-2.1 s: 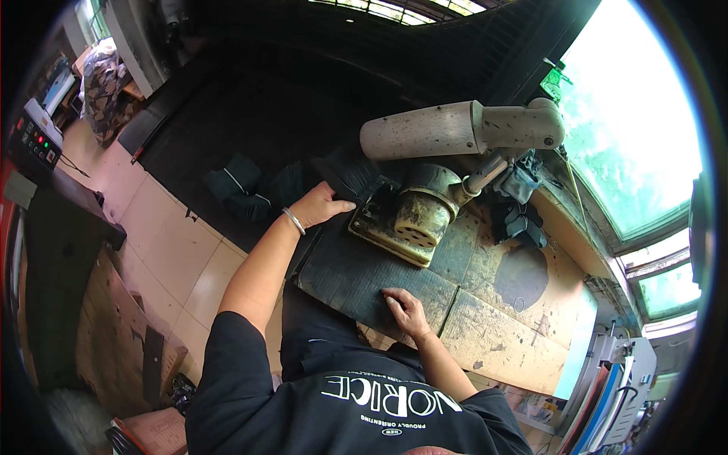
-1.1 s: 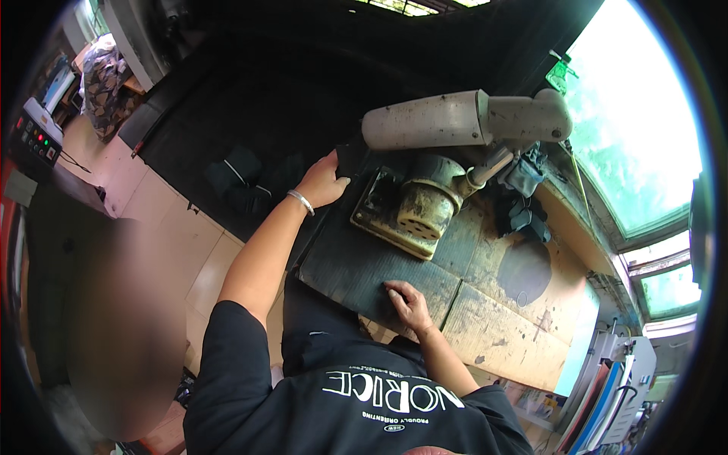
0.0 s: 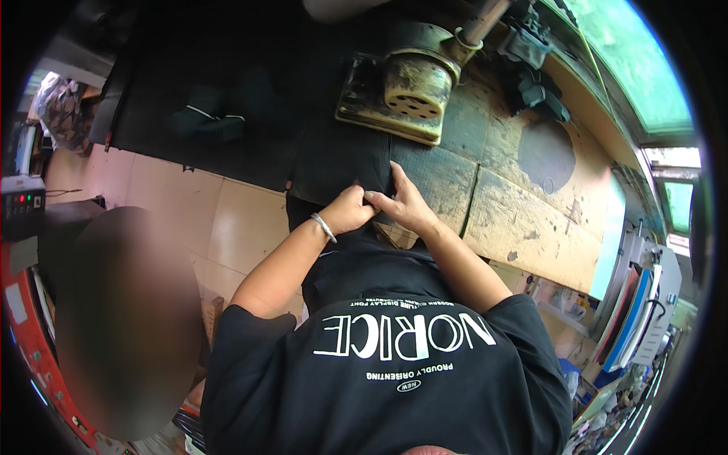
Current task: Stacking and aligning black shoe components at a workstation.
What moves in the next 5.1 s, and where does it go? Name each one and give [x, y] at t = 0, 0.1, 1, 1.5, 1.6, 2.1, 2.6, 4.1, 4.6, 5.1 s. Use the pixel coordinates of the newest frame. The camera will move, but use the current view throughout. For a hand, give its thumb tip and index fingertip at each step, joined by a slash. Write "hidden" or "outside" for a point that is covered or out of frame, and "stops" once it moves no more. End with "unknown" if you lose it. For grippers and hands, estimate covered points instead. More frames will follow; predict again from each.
stack of black shoe components: [364, 168] [362, 166] [276, 152] [259, 132] [258, 131] [263, 125] [263, 121] [431, 167] [430, 177] [432, 183]
left hand: [381, 204]/[372, 210] [378, 205]/[374, 212] [259, 152]/[263, 135] [263, 137]/[264, 127] [263, 137]/[265, 128] [263, 137]/[263, 129] [263, 135]/[264, 128] [435, 213]/[414, 140] [422, 217]/[404, 135] [422, 226]/[410, 145]
right hand: [369, 197]/[385, 163] [365, 197]/[379, 163] [286, 173]/[292, 139] [281, 115]/[296, 95] [281, 114]/[296, 96] [260, 169]/[285, 110] [262, 159]/[285, 104] [426, 187]/[443, 145] [414, 214]/[437, 157] [410, 212]/[436, 159]

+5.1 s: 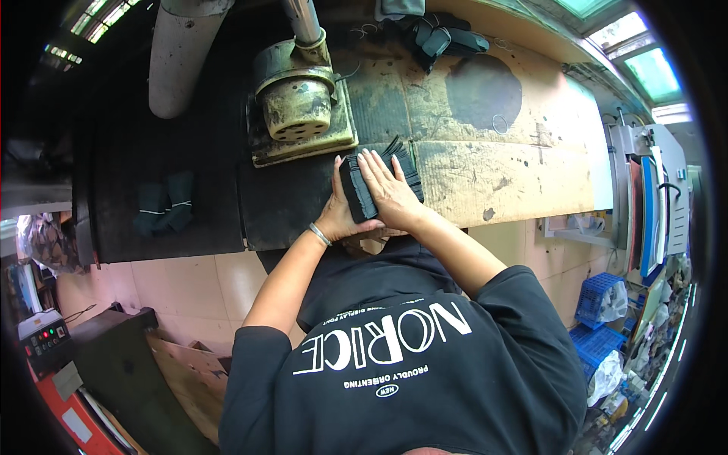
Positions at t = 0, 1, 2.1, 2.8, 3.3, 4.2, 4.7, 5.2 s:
stack of black shoe components: [371, 182] [345, 174] [349, 169] [351, 169] [355, 169] [362, 184] stops
left hand: [380, 226]/[333, 158] [353, 208]/[304, 154] [357, 200]/[307, 154] [357, 200]/[314, 158] [354, 194]/[327, 164] [365, 220]/[312, 152] [368, 216]/[323, 159] [366, 216]/[326, 156]
right hand: [365, 217]/[363, 158] [349, 210]/[351, 153] [382, 198]/[375, 161] [381, 194]/[388, 155] [390, 186]/[375, 127] [394, 206]/[369, 159] [373, 214]/[364, 160] [369, 213]/[363, 158]

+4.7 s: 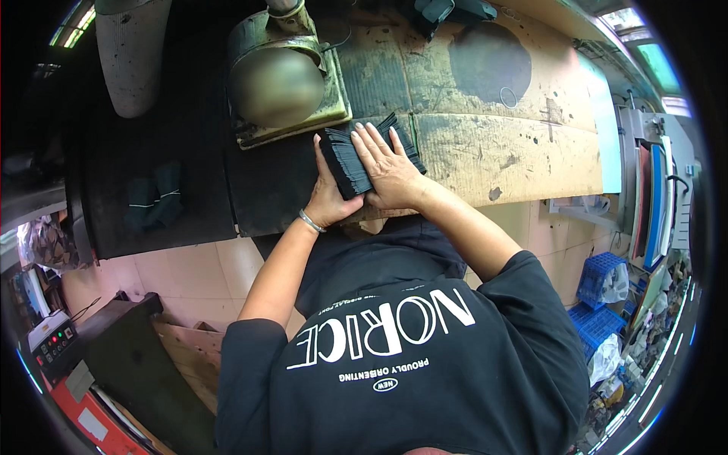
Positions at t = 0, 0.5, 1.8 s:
stack of black shoe components: [359, 157] [358, 157] [261, 200]
left hand: [364, 195]/[312, 136] [361, 196]/[316, 133] [267, 244]/[223, 214]
right hand: [370, 193]/[358, 136] [365, 192]/[356, 133] [300, 158]/[293, 151]

